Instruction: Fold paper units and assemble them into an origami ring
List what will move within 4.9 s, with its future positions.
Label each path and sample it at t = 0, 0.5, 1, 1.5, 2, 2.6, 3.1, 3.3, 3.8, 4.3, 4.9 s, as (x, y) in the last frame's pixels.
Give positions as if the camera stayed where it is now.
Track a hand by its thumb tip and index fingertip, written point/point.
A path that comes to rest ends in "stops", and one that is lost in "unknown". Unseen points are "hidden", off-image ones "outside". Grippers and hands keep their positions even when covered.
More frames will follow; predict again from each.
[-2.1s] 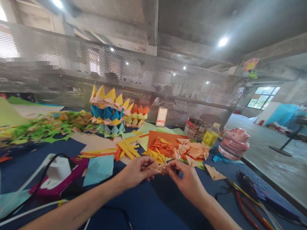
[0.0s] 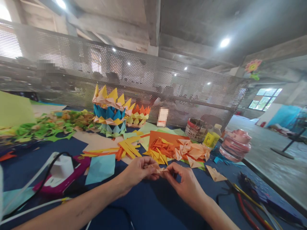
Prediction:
peach origami unit chain: (160, 171) (159, 172) (159, 172) (160, 172) (160, 173) (158, 175) stops
left hand: (163, 168)/(159, 168) (163, 168)/(160, 168) (163, 169)/(160, 166) (163, 168)/(159, 169) (163, 170)/(159, 171) (160, 176)/(158, 180) (160, 175)/(155, 180) (161, 177)/(152, 181) (166, 179)/(156, 181) (163, 180)/(156, 183) (162, 179)/(160, 182)
right hand: (165, 172)/(165, 177) (165, 172)/(161, 170) (165, 173)/(161, 170) (165, 173)/(165, 177) (163, 175)/(166, 182) (163, 180)/(162, 185) (163, 178)/(161, 183) (162, 179)/(162, 185) (162, 177)/(169, 185) stops

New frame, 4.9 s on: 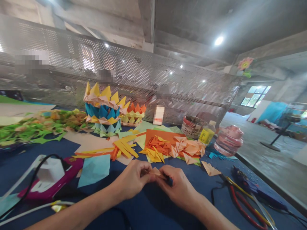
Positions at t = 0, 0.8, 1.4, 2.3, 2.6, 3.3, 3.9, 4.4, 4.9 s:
peach origami unit chain: (155, 172) (156, 170) (157, 171) (159, 170) (160, 170) (157, 170) (158, 169) (158, 170) (155, 162)
dark blue hot glue gun: (250, 183) (250, 183) (250, 183) (250, 183) (250, 183) (250, 183) (250, 183) (265, 187) (198, 174)
left hand: (158, 176)/(157, 179) (158, 172)/(148, 177) (157, 175)/(152, 178) (155, 170)/(160, 169) (154, 171)/(162, 170) (150, 168)/(155, 174) (150, 168)/(152, 174) (150, 167)/(153, 172) (145, 159)/(150, 165)
right hand: (158, 176)/(165, 184) (156, 175)/(158, 178) (156, 174)/(159, 180) (157, 172)/(164, 180) (157, 173)/(161, 178) (161, 166)/(161, 174) (263, 193)/(251, 184) (264, 191)/(257, 180) (188, 175)/(188, 169)

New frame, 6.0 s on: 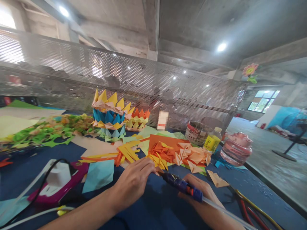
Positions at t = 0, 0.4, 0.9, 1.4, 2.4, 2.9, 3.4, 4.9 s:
dark blue hot glue gun: (184, 186) (184, 186) (185, 186) (187, 186) (254, 205) (281, 213) (270, 205) (269, 207)
folded peach paper unit: hidden hidden hidden hidden hidden hidden (180, 161) (175, 155)
left hand: (151, 169)/(158, 175) (151, 169)/(158, 175) (151, 168)/(158, 174) (148, 166)/(155, 171) (148, 165)/(153, 170) (148, 165)/(152, 170) (148, 166)/(152, 171) (149, 166)/(152, 173)
right hand: (178, 192)/(184, 194) (178, 192)/(185, 194) (179, 192)/(188, 195) (180, 189)/(188, 194) (257, 213)/(249, 196) (288, 223)/(278, 206) (276, 209)/(264, 196) (180, 158)/(179, 161)

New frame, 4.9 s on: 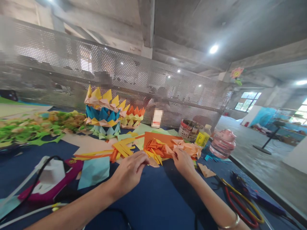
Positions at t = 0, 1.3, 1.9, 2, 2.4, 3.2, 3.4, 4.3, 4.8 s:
peach origami unit chain: (152, 163) (156, 164) (156, 167) (156, 167) (155, 169) (152, 164) (152, 164) (152, 167) (151, 168)
folded peach paper unit: (169, 150) (164, 155) (161, 158) (161, 159) (159, 158) (163, 157) (161, 160) (158, 165) (157, 167)
left hand: (145, 161)/(148, 166) (147, 165)/(151, 168) (148, 167)/(152, 171) (148, 167)/(152, 171) (146, 168)/(150, 173) (146, 166)/(150, 167) (147, 166)/(149, 166) (151, 166)/(150, 168) (150, 166)/(149, 168)
right hand: (174, 153)/(172, 155) (160, 161)/(164, 164) (159, 163)/(168, 172) (159, 164)/(165, 172) (165, 158)/(160, 150) (164, 157)/(162, 160) (162, 159)/(161, 162) (159, 164)/(159, 167) (159, 165)/(158, 170)

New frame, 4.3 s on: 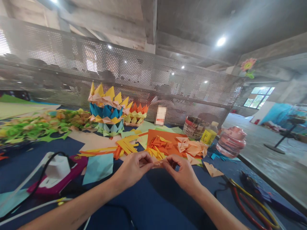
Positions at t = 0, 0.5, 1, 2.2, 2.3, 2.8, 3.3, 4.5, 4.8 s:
peach origami unit chain: (155, 165) (155, 165) (155, 166) (155, 167) (155, 167) (154, 172) (154, 176) (155, 169) (155, 168)
folded peach paper unit: (162, 164) (160, 165) (160, 165) (161, 167) (160, 167) (158, 172) hidden (159, 169) (158, 170)
left hand: (155, 164)/(153, 166) (153, 164)/(153, 166) (153, 164)/(153, 166) (152, 165)/(154, 162) (153, 167)/(157, 158) (156, 171)/(153, 175) (152, 171)/(150, 179) (151, 163)/(151, 170) (152, 164)/(153, 170)
right hand: (163, 162)/(163, 166) (162, 163)/(162, 168) (161, 164)/(163, 169) (162, 168)/(171, 174) (162, 168)/(169, 175) (158, 172)/(159, 176) (156, 173)/(156, 180) (156, 175)/(156, 167) (182, 153)/(179, 151)

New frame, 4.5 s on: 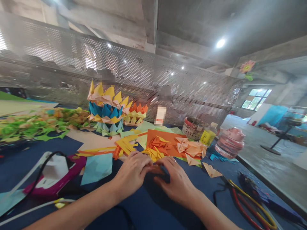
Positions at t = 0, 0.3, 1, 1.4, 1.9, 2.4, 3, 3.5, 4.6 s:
folded peach paper unit: (191, 160) (191, 160) (192, 160) (179, 152) (166, 156) (161, 165) (159, 167) (160, 170) (173, 164)
left hand: (151, 164)/(151, 170) (151, 165)/(152, 170) (149, 169)/(152, 167) (150, 167)/(153, 164) (156, 163)/(156, 162) (151, 163)/(161, 150) (157, 167)/(159, 170) (158, 169)/(159, 168) (150, 170)/(153, 164)
right hand: (156, 175)/(156, 168) (181, 153)/(179, 152) (193, 160)/(192, 159) (183, 153)/(180, 147) (167, 162)/(167, 152) (164, 166)/(162, 154) (163, 164)/(160, 170) (160, 168)/(160, 175) (180, 161)/(176, 161)

